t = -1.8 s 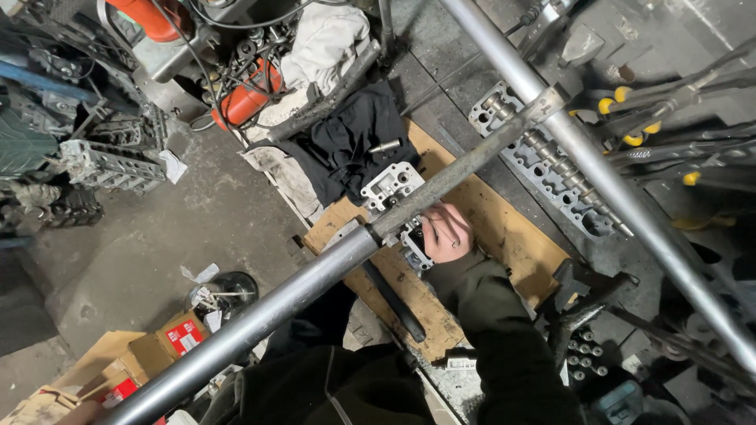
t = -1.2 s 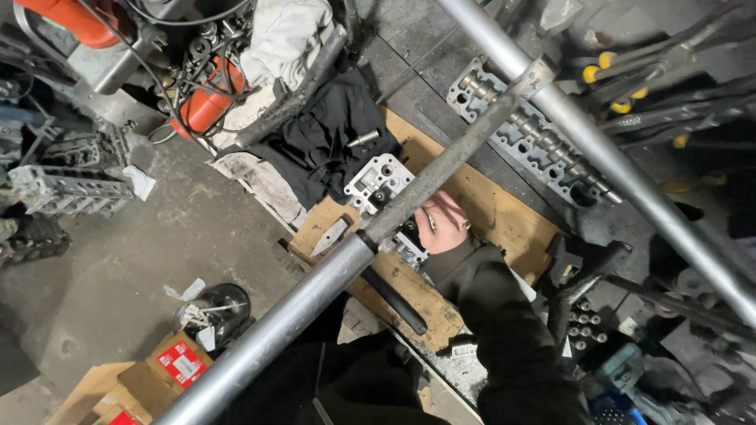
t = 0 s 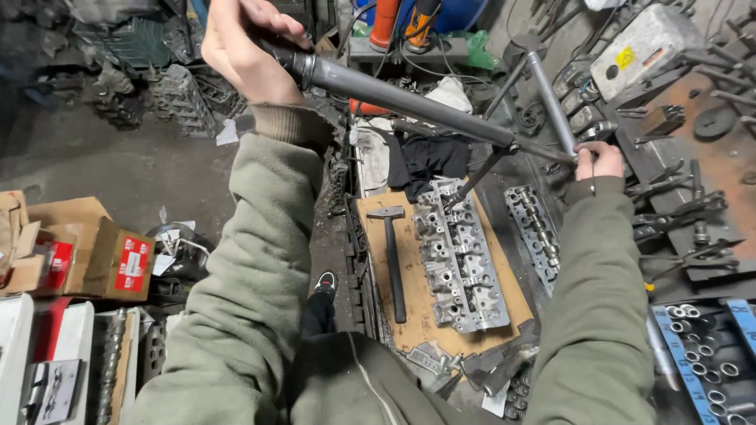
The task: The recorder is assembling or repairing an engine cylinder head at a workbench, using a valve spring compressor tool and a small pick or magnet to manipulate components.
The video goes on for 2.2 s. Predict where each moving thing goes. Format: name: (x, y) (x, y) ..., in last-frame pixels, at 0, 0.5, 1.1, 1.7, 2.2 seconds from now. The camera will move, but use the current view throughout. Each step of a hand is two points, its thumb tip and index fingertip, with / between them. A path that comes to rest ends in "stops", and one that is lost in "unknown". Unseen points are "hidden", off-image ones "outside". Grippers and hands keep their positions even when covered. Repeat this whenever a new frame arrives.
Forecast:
long steel valve spring compressor lever: (455, 120) (486, 128) (516, 131) (490, 148) (488, 154)
thin wire pick with ring end: (592, 175) (615, 189) (482, 238) (491, 240) (493, 238)
left hand: outside/(254, 20) outside/(235, 22) (176, 19)/(240, 44) (159, 59)/(212, 92) (164, 92)/(208, 113)
right hand: (584, 149)/(581, 144) (593, 164)/(587, 159) (467, 213)/(471, 207) (465, 222)/(466, 214) (466, 221)/(467, 215)

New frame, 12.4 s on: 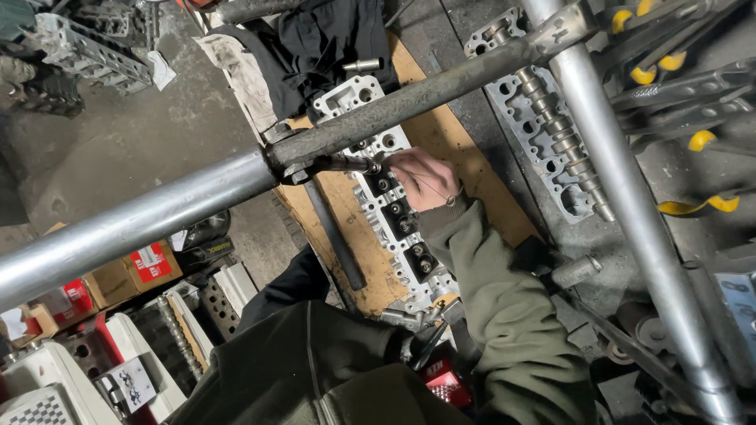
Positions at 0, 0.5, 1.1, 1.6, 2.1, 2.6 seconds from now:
long steel valve spring compressor lever: hidden hidden (280, 139) (262, 123) (266, 113) (266, 127)
thin wire pick with ring end: (425, 181) (429, 179) (424, 161) (423, 151) (418, 148) (422, 159)
right hand: (396, 166)/(391, 160) (400, 164)/(394, 158) (395, 154)/(391, 149) (392, 146)/(388, 139) stops

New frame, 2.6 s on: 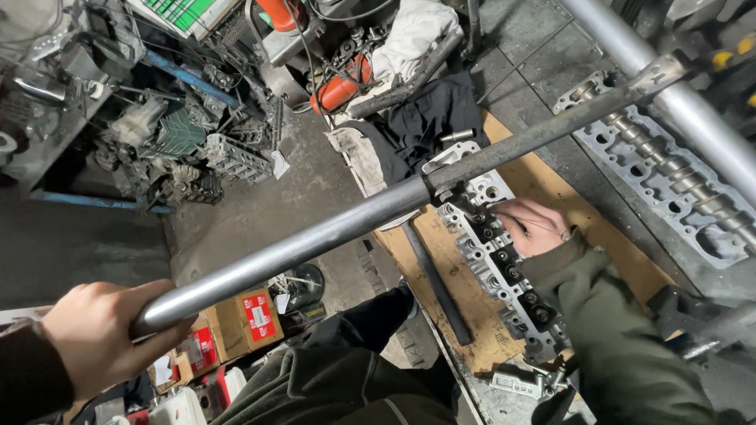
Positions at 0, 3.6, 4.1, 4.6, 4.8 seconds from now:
thin wire pick with ring end: (534, 223) (544, 242) (550, 251) (555, 225) (550, 218)
right hand: (502, 214)/(497, 207) (511, 232)/(502, 226) (518, 234)/(505, 226) (512, 221)/(502, 214) (513, 221)/(505, 214)

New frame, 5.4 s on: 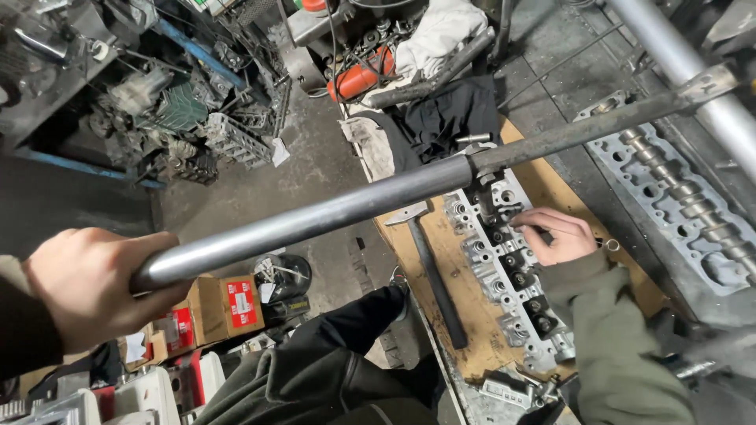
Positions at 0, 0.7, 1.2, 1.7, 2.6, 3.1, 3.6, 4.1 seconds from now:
long steel valve spring compressor lever: (437, 178) (434, 196) (449, 231) (448, 211) (444, 217) (437, 201) (437, 213) (429, 185)
thin wire pick with ring end: (567, 235) (581, 239) (574, 247) (586, 241) (570, 252) (585, 246) (568, 251) (612, 234)
left hand: (191, 295)/(182, 265) (187, 300)/(179, 275) (168, 328)/(174, 288) (174, 320)/(179, 287) (166, 324)/(176, 283) (173, 313)/(169, 290) (174, 327)/(174, 296) (170, 299)/(167, 279)
right hand: (526, 227)/(517, 220) (534, 229)/(524, 223) (532, 231)/(523, 225) (533, 229)/(524, 221) (529, 233)/(522, 226) (531, 232)/(522, 228) (531, 236)/(522, 232) (567, 229)/(557, 226)

